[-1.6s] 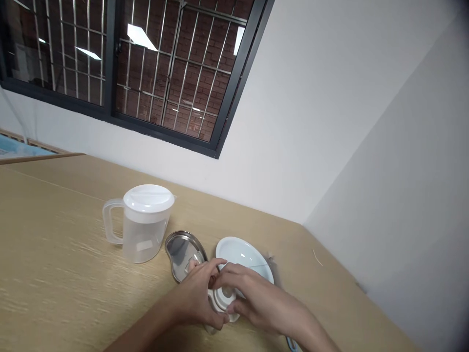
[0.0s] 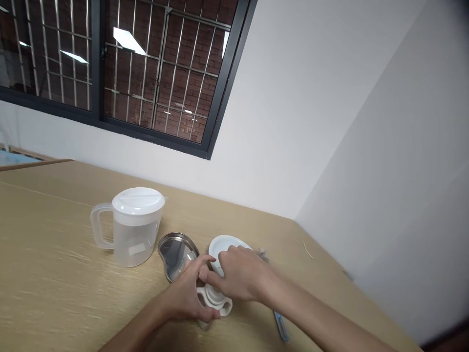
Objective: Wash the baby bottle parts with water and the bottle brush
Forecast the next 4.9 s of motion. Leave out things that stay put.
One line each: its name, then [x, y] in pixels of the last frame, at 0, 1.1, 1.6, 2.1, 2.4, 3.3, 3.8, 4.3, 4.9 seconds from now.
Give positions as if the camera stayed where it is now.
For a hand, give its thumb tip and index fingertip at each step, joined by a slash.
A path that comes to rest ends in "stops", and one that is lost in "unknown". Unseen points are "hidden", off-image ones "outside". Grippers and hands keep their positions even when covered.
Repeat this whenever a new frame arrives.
white screw ring with nipple: [215, 291] [212, 293] [212, 292] [211, 287] [214, 288] [213, 271] [217, 280] stops
left hand: [211, 319]/[213, 261] [211, 318]/[213, 262] [212, 317]/[213, 264] [211, 312]/[214, 263] [214, 312]/[215, 265] [224, 294]/[211, 262] [223, 307]/[214, 260] [224, 301]/[213, 261] [223, 315]/[216, 262]
right hand: [208, 277]/[220, 275] [223, 312]/[209, 290] [210, 305]/[210, 285] [211, 303]/[215, 291] [211, 298]/[217, 286] [214, 260]/[213, 272] [215, 291]/[217, 277] [216, 273]/[216, 272] [217, 304]/[216, 277]

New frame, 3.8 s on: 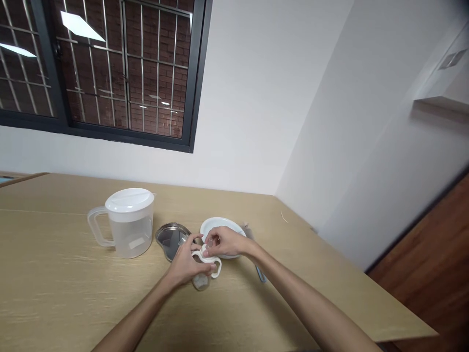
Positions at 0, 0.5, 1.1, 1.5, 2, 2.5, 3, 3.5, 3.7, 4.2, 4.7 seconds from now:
clear plastic bottle cap: [183, 245] [183, 245] [183, 245] [183, 245] [183, 245] [184, 242] [190, 227] [207, 246] [208, 247] stops
left hand: [212, 267]/[203, 236] [213, 262]/[203, 237] [214, 272]/[205, 238] [189, 239]/[191, 228] [174, 245]/[196, 235] [184, 243]/[194, 234] [203, 232]/[198, 221] [215, 254]/[212, 236] [216, 257]/[211, 233] [213, 262]/[210, 237] [212, 266]/[210, 248]
right hand: [204, 256]/[206, 248] [204, 244]/[206, 244] [208, 265]/[205, 248] [224, 228]/[220, 219] [263, 216]/[260, 224] [263, 219]/[262, 229] [262, 220]/[260, 229] [253, 220]/[253, 230] [230, 234]/[229, 232] [215, 255]/[214, 242] [210, 255]/[209, 244]

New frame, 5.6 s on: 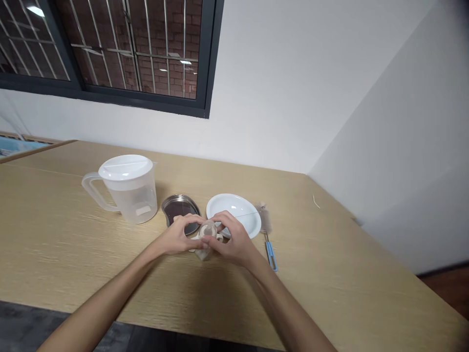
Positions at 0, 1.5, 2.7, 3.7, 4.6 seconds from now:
left hand: [207, 246]/[211, 228] [201, 232]/[202, 216] [191, 211]/[191, 222] [191, 210]/[193, 210] [189, 208]/[192, 212]
right hand: [206, 238]/[208, 226] [228, 229]/[224, 217] [229, 223]/[224, 224] [233, 221]/[228, 219] [229, 223]/[227, 222]

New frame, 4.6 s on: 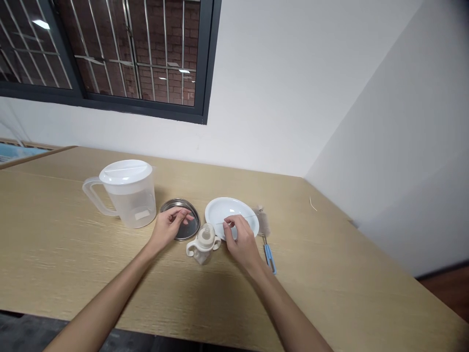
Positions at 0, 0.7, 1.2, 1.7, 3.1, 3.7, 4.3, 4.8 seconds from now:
left hand: [187, 210]/[190, 215] [194, 215]/[195, 216] [189, 212]/[193, 208] [187, 211]/[191, 206] [185, 208]/[187, 208] [180, 206]/[178, 208] [170, 206]/[185, 204] [172, 207]/[184, 206]

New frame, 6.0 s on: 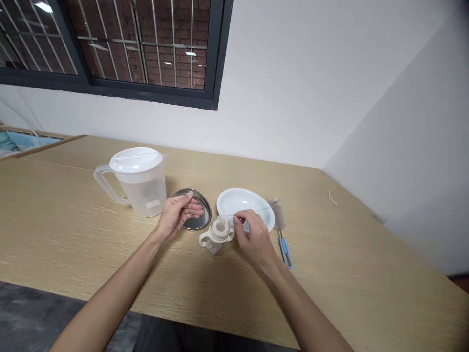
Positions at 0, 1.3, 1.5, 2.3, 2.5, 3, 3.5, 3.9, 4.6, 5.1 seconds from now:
left hand: [193, 194]/[197, 201] [196, 197]/[199, 194] [198, 202]/[199, 193] [201, 209]/[199, 194] [202, 215]/[200, 197] [205, 219]/[201, 198] [204, 219]/[201, 198] [207, 216]/[207, 206] [209, 213]/[209, 213] [209, 212]/[211, 212]

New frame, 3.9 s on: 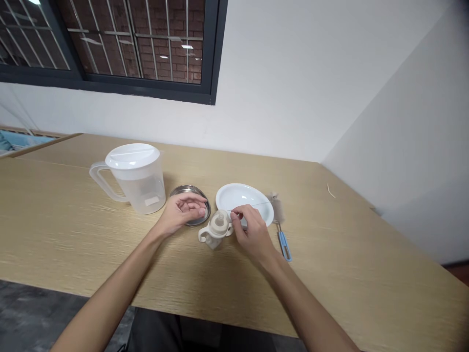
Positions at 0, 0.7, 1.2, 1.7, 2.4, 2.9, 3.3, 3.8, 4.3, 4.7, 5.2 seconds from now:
left hand: [205, 211]/[205, 201] [207, 208]/[207, 208] [207, 207]/[209, 208] [204, 206]/[206, 205] [208, 211]/[211, 212] [196, 200]/[198, 211] [195, 198]/[199, 221] [219, 243]/[223, 207] [224, 241]/[224, 229] [222, 239]/[219, 233] [219, 242]/[221, 232]
right hand: [235, 216]/[232, 217] [235, 217]/[232, 217] [235, 217]/[232, 217] [235, 216]/[233, 217] [235, 216]/[233, 217] [237, 216]/[232, 216] [243, 218]/[240, 223] [216, 232]/[224, 209] [214, 232]/[219, 214] stops

